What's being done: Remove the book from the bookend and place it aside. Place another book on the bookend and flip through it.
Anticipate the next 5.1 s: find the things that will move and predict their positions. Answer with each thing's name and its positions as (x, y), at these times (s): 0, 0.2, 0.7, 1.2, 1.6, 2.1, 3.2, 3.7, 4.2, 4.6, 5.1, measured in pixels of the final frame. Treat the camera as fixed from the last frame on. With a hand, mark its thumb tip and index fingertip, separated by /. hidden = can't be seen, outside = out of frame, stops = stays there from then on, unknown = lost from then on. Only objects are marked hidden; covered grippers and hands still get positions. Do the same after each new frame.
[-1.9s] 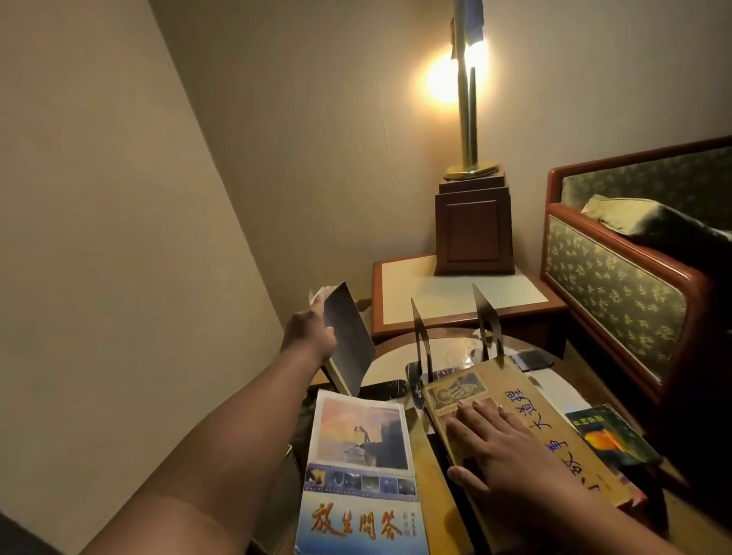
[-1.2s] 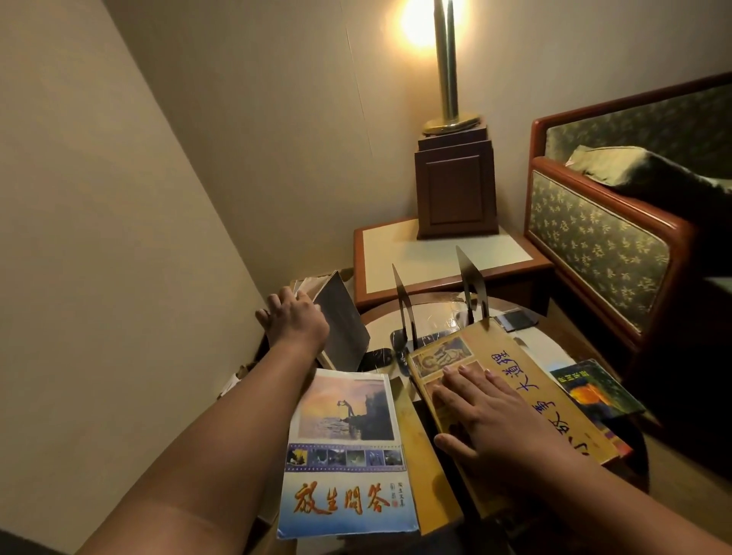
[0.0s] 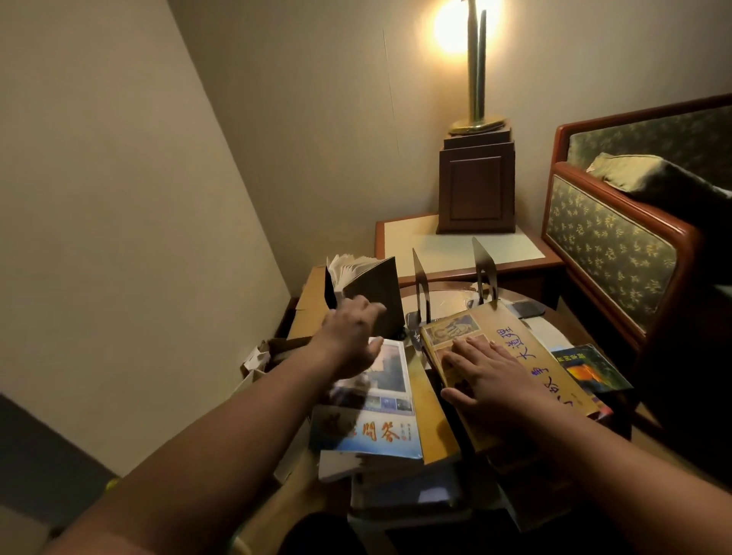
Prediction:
blue and white paperback with orange title: (369, 397) (369, 397) (365, 398) (398, 360) (487, 356) (520, 355) (542, 361) (550, 358) (526, 358) (521, 356) (498, 363)
left hand: (384, 335)/(383, 299) (400, 363)/(394, 327) (404, 361)/(393, 329) (424, 297)/(415, 265) (509, 295)/(488, 266) (505, 325)/(498, 287) (493, 346)/(490, 302) (541, 387)/(518, 362) (514, 377)/(505, 362) (483, 368)/(492, 343) (473, 365)/(454, 324)
right hand: (443, 389)/(440, 343) (444, 391)/(441, 344) (445, 388)/(442, 343) (434, 369)/(433, 329) (515, 356)/(514, 317) (550, 351)/(548, 335) (564, 328)/(581, 281) (605, 329)/(634, 289) (592, 376)/(601, 329) (528, 371)/(514, 357) (496, 380)/(492, 340)

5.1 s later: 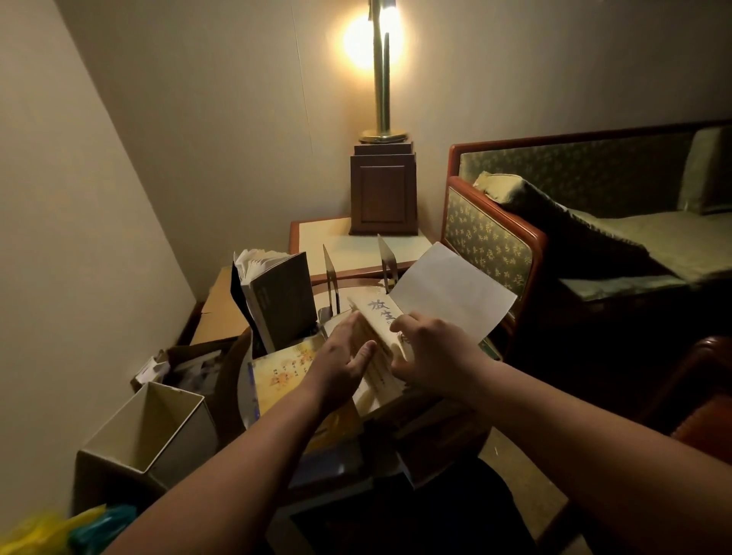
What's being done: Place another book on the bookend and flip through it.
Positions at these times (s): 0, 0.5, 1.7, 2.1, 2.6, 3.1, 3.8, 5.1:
blue and white paperback with orange title: (391, 338) (408, 335) (405, 336) (404, 333) (401, 336) stops
left hand: (374, 344)/(358, 310) (394, 353)/(381, 329) (410, 339)/(419, 307) (430, 357)/(420, 321) (427, 357)/(418, 321) (428, 359)/(414, 317) (426, 359)/(414, 318) (375, 347)/(360, 314)
right hand: (390, 354)/(388, 320) (437, 325)/(425, 304) (472, 350)/(462, 303) (443, 349)/(440, 330) (405, 299)/(413, 295) (430, 343)/(430, 318) (413, 315)/(412, 303) (412, 344)/(420, 314)

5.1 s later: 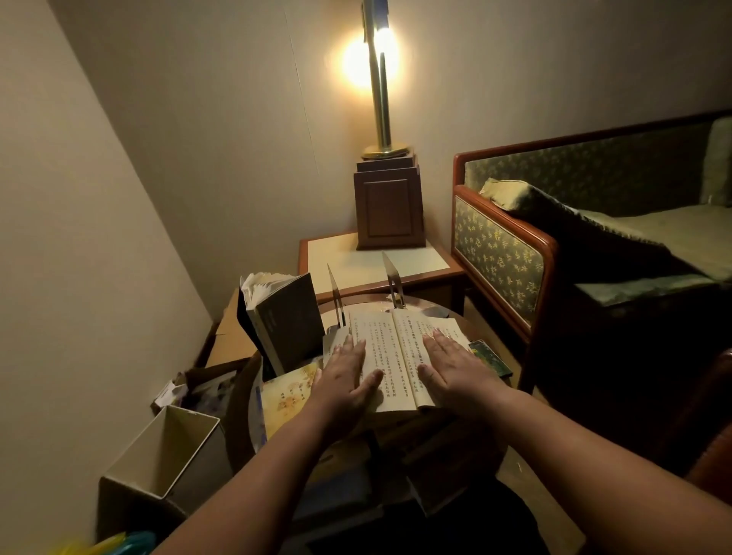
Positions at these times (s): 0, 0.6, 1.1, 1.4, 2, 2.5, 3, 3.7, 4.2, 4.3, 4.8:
left hand: (379, 368)/(363, 334) (407, 352)/(401, 328) (403, 361)/(407, 341) (390, 367)/(391, 343) (425, 362)/(419, 335) (440, 383)/(423, 341) (439, 391)/(423, 341) (440, 390)/(422, 340) (439, 391)/(422, 341) (438, 390)/(421, 340) (425, 370)/(408, 332)
right hand: (417, 364)/(425, 332) (420, 331)/(412, 311) (429, 363)/(420, 358) (396, 390)/(415, 354) (470, 356)/(463, 335) (462, 381)/(454, 360) (428, 345)/(432, 333) (431, 360)/(433, 337) (459, 398)/(453, 363) (457, 384)/(458, 355) (422, 349)/(425, 329)

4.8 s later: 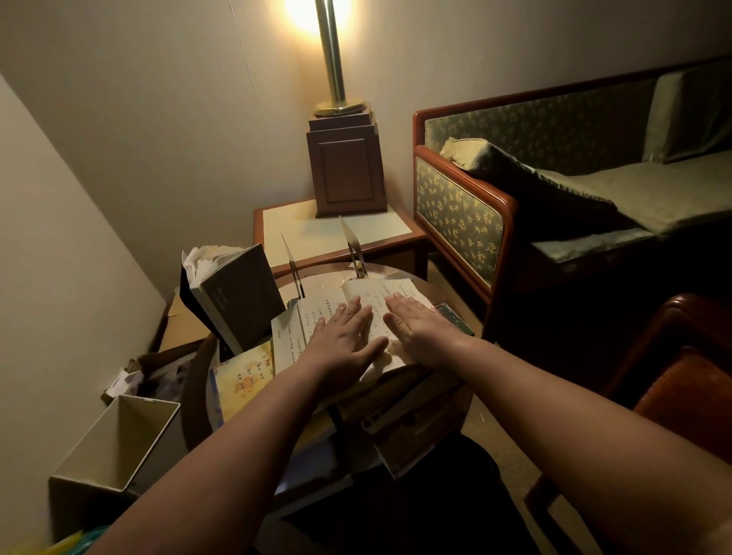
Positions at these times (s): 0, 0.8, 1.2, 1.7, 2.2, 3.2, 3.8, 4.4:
left hand: (387, 338)/(369, 300) (306, 320)/(307, 295) (348, 315)/(343, 298) (368, 313)/(363, 299) (361, 324)/(356, 306) (375, 327)/(364, 312) (397, 353)/(374, 305) (391, 359)/(374, 306)
right hand: (384, 317)/(387, 296) (381, 324)/(388, 296) (387, 311)/(373, 296) (381, 318)/(374, 307) (384, 333)/(370, 328) (431, 309)/(428, 283) (426, 347)/(399, 319) (384, 317)/(387, 295)

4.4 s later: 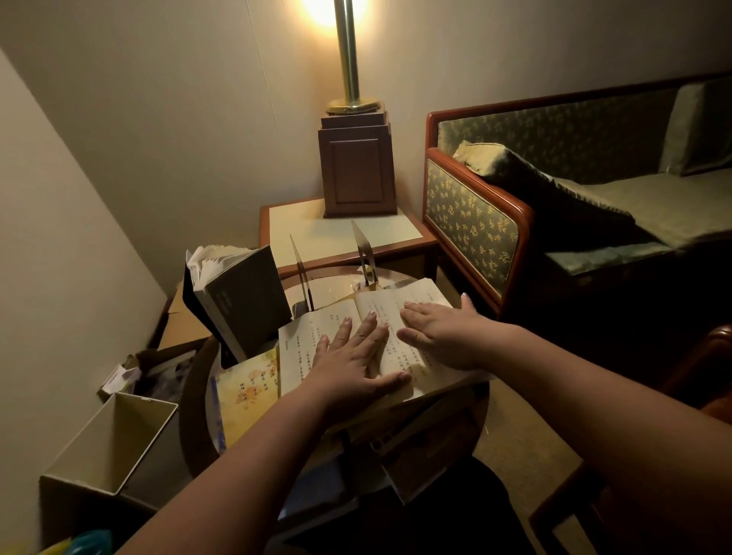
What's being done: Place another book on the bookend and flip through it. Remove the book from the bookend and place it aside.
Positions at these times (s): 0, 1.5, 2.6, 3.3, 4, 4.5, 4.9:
blue and white paperback with orange title: (368, 346) (368, 348) (356, 343) (381, 332) (401, 334) (359, 354) (332, 360)
left hand: (404, 377)/(387, 318) (365, 336)/(350, 305) (300, 283)/(286, 253) (326, 258)/(346, 258) (397, 336)/(376, 297) (319, 359)/(304, 338) (297, 371)/(273, 341)
right hand: (398, 332)/(400, 306) (402, 360)/(412, 319) (388, 358)/(399, 315) (368, 282)/(365, 262) (440, 319)/(431, 298) (373, 362)/(373, 327) (306, 355)/(326, 326)

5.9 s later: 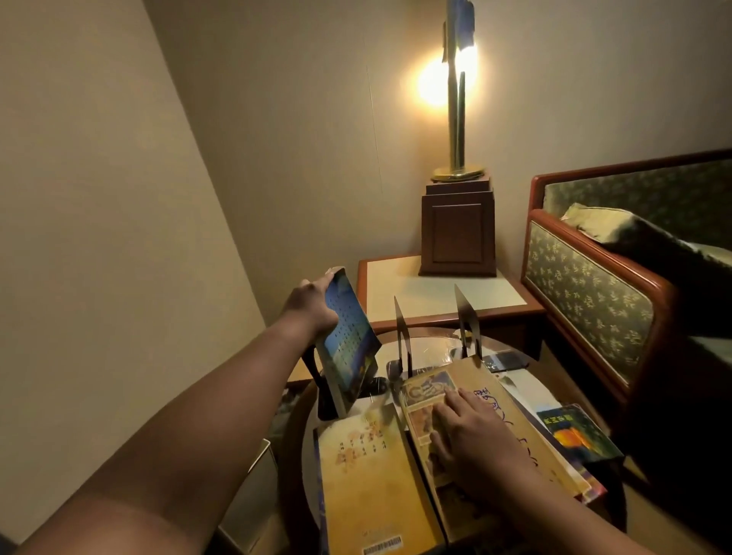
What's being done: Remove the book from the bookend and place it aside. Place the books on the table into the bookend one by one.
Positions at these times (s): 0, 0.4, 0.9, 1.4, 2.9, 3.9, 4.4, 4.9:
black hardcover book: (327, 383) (327, 383) (330, 352) (298, 331) (293, 384) (283, 392) (282, 388) (275, 368)
blue and white paperback with orange title: (349, 340) (349, 337) (346, 354) (341, 349) (336, 359) stops
tan book with blue calligraphy title: (486, 441) (486, 441) (486, 441) (486, 441) (479, 450) (494, 445) (475, 407) (396, 250)
left hand: (325, 312)/(332, 266) (334, 315)/(332, 277) (333, 336)/(329, 313) (333, 338)/(334, 299) (347, 363)/(328, 299) stops
right hand: (428, 426)/(429, 396) (430, 427)/(429, 396) (420, 427)/(422, 399) (338, 353)/(349, 350) (393, 381)/(397, 373) (414, 451)/(389, 397) (409, 351)/(397, 319) (392, 191)/(398, 162)

